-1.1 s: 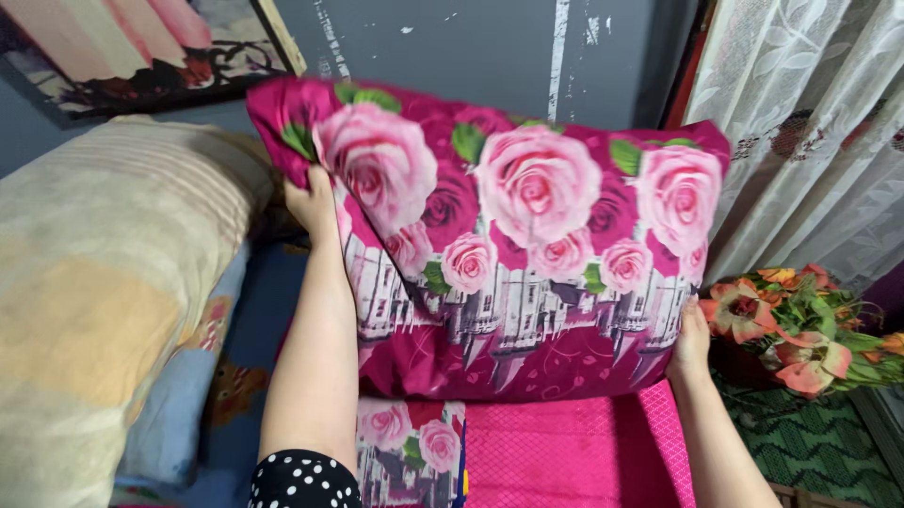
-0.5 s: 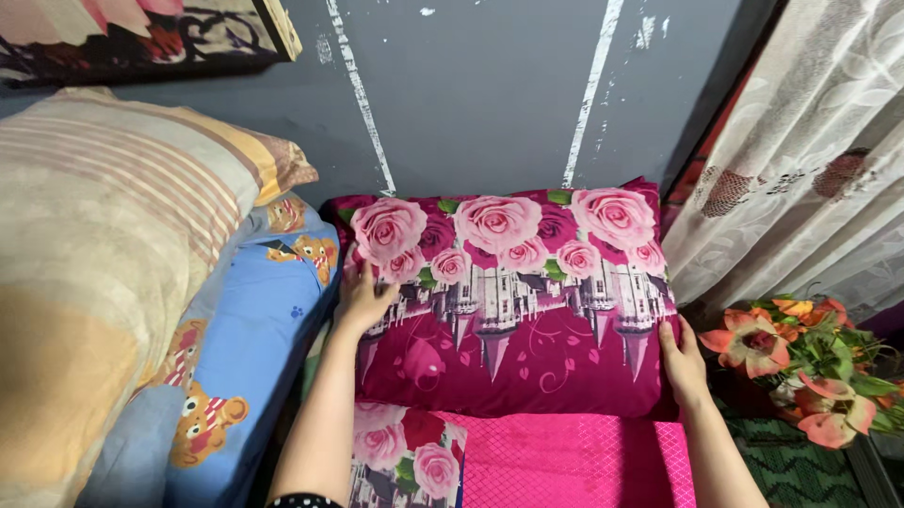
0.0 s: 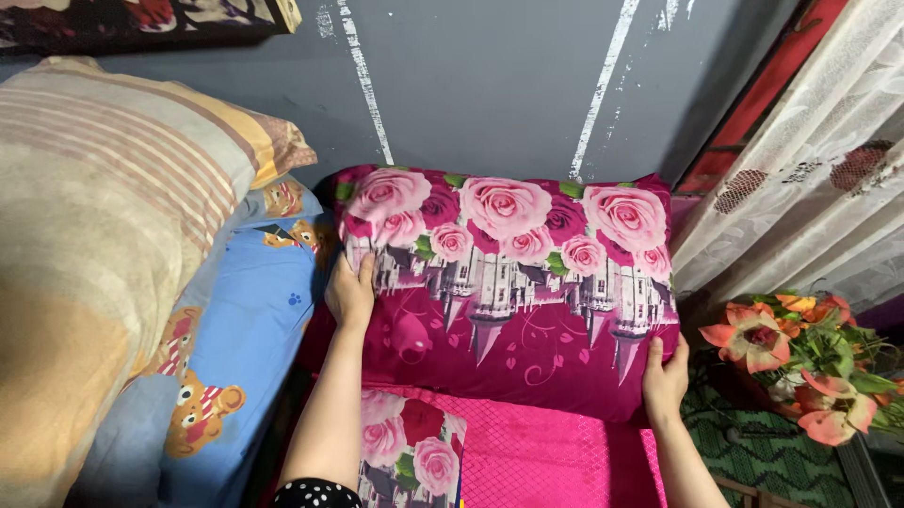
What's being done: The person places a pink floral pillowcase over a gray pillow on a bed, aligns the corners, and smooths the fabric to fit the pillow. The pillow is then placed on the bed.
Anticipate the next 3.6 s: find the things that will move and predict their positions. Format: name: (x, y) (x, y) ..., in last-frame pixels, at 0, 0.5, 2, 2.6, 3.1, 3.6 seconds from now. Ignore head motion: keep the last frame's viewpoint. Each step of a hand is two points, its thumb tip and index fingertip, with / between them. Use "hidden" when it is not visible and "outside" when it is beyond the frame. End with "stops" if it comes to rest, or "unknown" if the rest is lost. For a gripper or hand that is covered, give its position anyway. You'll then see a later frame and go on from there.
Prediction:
left hand: (373, 260)/(352, 256) (489, 289)/(486, 255) (458, 213)/(441, 187) (407, 233)/(387, 214) (429, 320)/(409, 284) (367, 323)/(325, 308)
right hand: (658, 337)/(679, 328) (489, 332)/(496, 284) (479, 228)/(487, 198) (597, 239)/(618, 221) (490, 370)/(496, 328) (636, 370)/(683, 359)

